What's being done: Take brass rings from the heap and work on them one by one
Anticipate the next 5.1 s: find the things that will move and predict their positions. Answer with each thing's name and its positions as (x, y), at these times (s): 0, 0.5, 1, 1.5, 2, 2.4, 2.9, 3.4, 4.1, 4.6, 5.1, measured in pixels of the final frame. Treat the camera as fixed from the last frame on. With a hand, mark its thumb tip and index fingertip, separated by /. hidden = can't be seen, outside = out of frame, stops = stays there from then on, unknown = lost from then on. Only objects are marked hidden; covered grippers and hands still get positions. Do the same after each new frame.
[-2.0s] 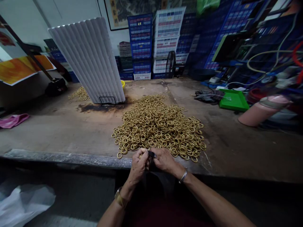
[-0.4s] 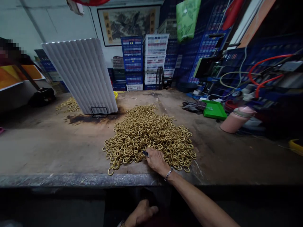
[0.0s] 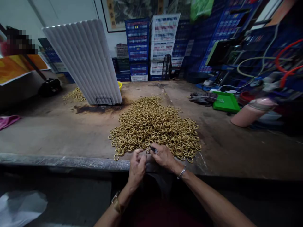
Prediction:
small dark hand tool: (154, 149) (152, 150) (155, 149) (149, 157) (150, 152) (145, 144) (147, 143) (153, 148) (154, 152) (153, 157) (154, 159)
brass ring: (148, 151) (147, 153) (147, 155) (146, 156) (147, 158) (142, 158) (139, 164) hidden hidden hidden hidden
brass ring: hidden hidden hidden hidden hidden hidden hidden (146, 153) (147, 159) (148, 163) (151, 169)
left hand: (147, 155)/(146, 153) (148, 154)/(148, 158) (145, 153)/(147, 159) (145, 154)/(146, 159) (147, 158)/(147, 164) (143, 156)/(143, 157) (140, 153)/(141, 155) (143, 151)/(144, 154) (146, 158)/(147, 163) (147, 161)/(148, 166) (150, 166)/(151, 173)
right hand: (151, 151)/(150, 150) (148, 150)/(148, 156) (149, 149)/(149, 154) (152, 159)/(149, 159) (152, 157)/(150, 158) (148, 146)/(147, 144) (151, 146)/(148, 145) (146, 151)/(148, 154) (148, 154)/(149, 157) (151, 158)/(150, 160) (155, 163)/(152, 162)

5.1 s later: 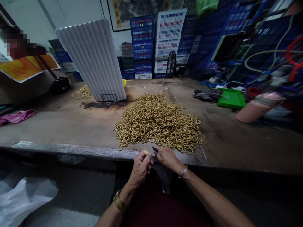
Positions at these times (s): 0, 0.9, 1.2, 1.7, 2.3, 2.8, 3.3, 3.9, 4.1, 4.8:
small dark hand tool: (156, 150) (147, 137) (148, 135) (159, 143) (158, 146) (158, 152) (158, 148) (158, 150) (154, 156) (152, 156)
brass ring: (151, 156) (141, 160) (140, 161) hidden hidden hidden hidden hidden hidden hidden
brass ring: hidden hidden hidden (151, 146) (150, 150) (151, 150) (151, 151) (151, 152) (150, 154) (149, 154)
left hand: (151, 153)/(151, 159) (140, 151)/(143, 156) (142, 149)/(143, 151) (147, 146)/(147, 144) (150, 148)/(149, 153) (151, 150)/(149, 151) (150, 151)/(151, 155) (149, 150)/(149, 156) (148, 150)/(149, 156) (147, 152)/(147, 158)
right hand: (156, 153)/(154, 153) (150, 138)/(150, 136) (151, 138)/(150, 137) (153, 145)/(153, 147) (152, 147)/(152, 149) (149, 152)/(148, 150) (151, 150)/(151, 152) (152, 150)/(152, 152) (153, 157)/(151, 159) (153, 159)/(149, 159)

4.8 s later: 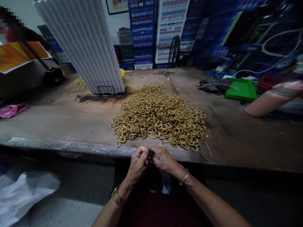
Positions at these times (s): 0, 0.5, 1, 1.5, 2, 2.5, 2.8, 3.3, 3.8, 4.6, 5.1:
small dark hand tool: (152, 153) (136, 148) (118, 147) (150, 139) (166, 139) (163, 143) (163, 148) (156, 145) (147, 144) (159, 148) (162, 147)
brass ring: (149, 152) (133, 160) (108, 168) hidden hidden hidden hidden hidden hidden hidden hidden
brass ring: hidden hidden hidden (143, 140) (154, 144) (156, 147) (155, 148) (154, 153) hidden hidden hidden
brass ring: hidden hidden hidden hidden hidden hidden hidden hidden (142, 143) (150, 150) (153, 151)
left hand: (147, 150)/(147, 156) (131, 160)/(133, 167) (108, 168)/(109, 166) (131, 151)/(131, 152) (152, 143)/(153, 147) (156, 146)/(156, 152) (154, 146)/(154, 152) (152, 152)/(152, 158) (141, 151)/(143, 152) (150, 150)/(151, 154) (152, 150)/(152, 156)
right hand: (153, 156)/(149, 157) (138, 151)/(135, 148) (122, 148)/(120, 146) (146, 140)/(145, 143) (158, 143)/(159, 145) (156, 144)/(158, 149) (158, 146)/(157, 150) (158, 150)/(154, 146) (152, 145)/(150, 141) (152, 147)/(153, 151) (156, 147)/(155, 150)

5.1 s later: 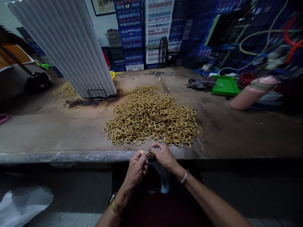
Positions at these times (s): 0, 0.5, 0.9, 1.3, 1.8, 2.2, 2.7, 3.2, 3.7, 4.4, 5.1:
small dark hand tool: (157, 148) (150, 156) (139, 143) (138, 139) (149, 148) (155, 149) (159, 151) (152, 158) (159, 143) (157, 141) (162, 148)
brass ring: (148, 153) (146, 154) (136, 158) hidden hidden hidden hidden hidden hidden hidden hidden
brass ring: hidden hidden hidden hidden (142, 151) (147, 153) (150, 154) (148, 156) hidden hidden hidden
brass ring: hidden hidden hidden hidden hidden hidden hidden (156, 143) (156, 143) (155, 146) (154, 150)
left hand: (146, 152)/(148, 158) (146, 153)/(145, 159) (135, 154)/(138, 158) (133, 156)/(133, 154) (138, 150)/(139, 155) (147, 154)/(149, 157) (148, 153)/(149, 157) (150, 154)/(150, 159) (157, 176)/(156, 179) (152, 158)/(155, 156) (155, 153)/(156, 154)
right hand: (151, 148)/(150, 152) (154, 156)/(150, 155) (142, 146)/(140, 143) (139, 143)/(139, 139) (145, 150)/(144, 149) (149, 148)/(149, 153) (154, 150)/(154, 154) (156, 160)/(152, 159) (160, 146)/(159, 143) (158, 144)/(158, 142) (154, 148)/(155, 149)

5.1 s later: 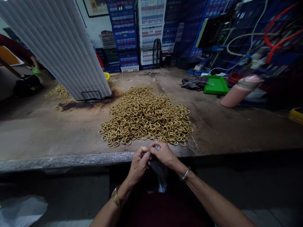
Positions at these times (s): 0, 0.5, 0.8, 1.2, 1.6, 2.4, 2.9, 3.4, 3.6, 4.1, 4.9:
small dark hand tool: (158, 148) (157, 146) (151, 153) (155, 143) (149, 134) (154, 143) (156, 145) (151, 152) (151, 148) (143, 138) (142, 139)
brass ring: (149, 149) (150, 150) (148, 152) (150, 153) (143, 155) hidden hidden hidden hidden hidden hidden
brass ring: hidden hidden hidden hidden hidden (146, 146) (148, 150) (148, 151) (148, 151) (138, 157) hidden
left hand: (151, 152)/(152, 154) (148, 151)/(149, 154) (148, 150)/(149, 154) (148, 155)/(148, 158) (143, 153)/(144, 152) (146, 146)/(147, 149) (147, 149)/(149, 153) (148, 150)/(149, 155) (150, 153)/(149, 158) (138, 150)/(140, 150) (137, 148)/(138, 149)
right hand: (150, 148)/(151, 149) (153, 146)/(152, 150) (155, 156)/(151, 156) (157, 145)/(155, 143) (149, 136)/(151, 134) (149, 144)/(149, 146) (149, 145)/(149, 149) (153, 155)/(150, 156) (153, 153)/(151, 153) (144, 140)/(145, 138) (146, 140)/(145, 139)

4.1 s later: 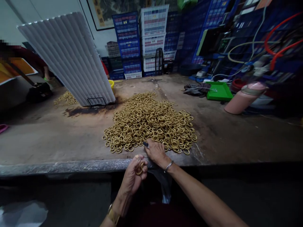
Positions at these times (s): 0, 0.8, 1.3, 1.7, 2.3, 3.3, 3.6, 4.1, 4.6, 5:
small dark hand tool: (146, 144) (144, 146) (159, 142) (157, 143) (156, 144) (155, 150) (155, 148) (151, 158) (143, 142) (147, 141)
brass ring: hidden hidden (150, 147) (148, 148) (149, 150) (148, 152) (149, 155) (148, 157) (140, 160) hidden
left hand: (140, 158)/(143, 158) (139, 155)/(140, 156) (149, 149)/(149, 146) (148, 148)/(149, 152) (149, 151)/(151, 153) (148, 153)/(148, 159) (149, 155)/(150, 160) (149, 154)/(149, 160) (138, 156)/(140, 160) (134, 152)/(136, 156)
right hand: (146, 147)/(148, 145) (149, 147)/(148, 146) (152, 144)/(154, 148) (150, 145)/(153, 149) (150, 145)/(151, 150) (148, 150)/(148, 153) (149, 149)/(150, 153) (154, 159)/(151, 159) (144, 144)/(145, 142) (146, 143)/(145, 144)

